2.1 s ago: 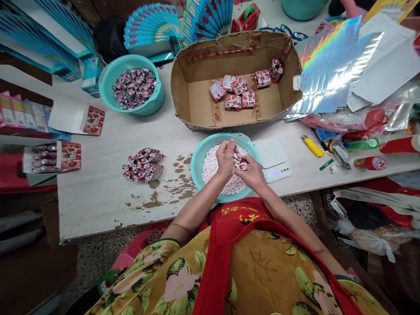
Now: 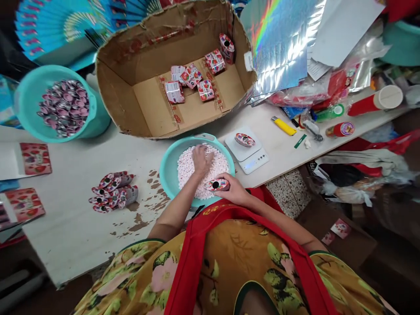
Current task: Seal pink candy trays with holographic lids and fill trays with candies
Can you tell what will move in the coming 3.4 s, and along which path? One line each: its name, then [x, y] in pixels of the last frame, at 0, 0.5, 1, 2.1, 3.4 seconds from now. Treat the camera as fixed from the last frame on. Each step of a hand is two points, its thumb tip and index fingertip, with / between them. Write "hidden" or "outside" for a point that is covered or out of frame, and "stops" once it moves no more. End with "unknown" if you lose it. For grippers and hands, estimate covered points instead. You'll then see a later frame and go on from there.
strawberry-print candy pouch: [220, 185] [224, 151] [208, 175] [202, 173] [212, 176]
left hand: [213, 153]/[210, 149] [205, 170]/[203, 171] [181, 162]/[187, 169] [183, 155]/[187, 164] [187, 160]/[187, 169]
right hand: [215, 193]/[216, 181] [218, 146]/[221, 132] [204, 181]/[205, 169] [201, 180]/[200, 171] [207, 183]/[207, 170]

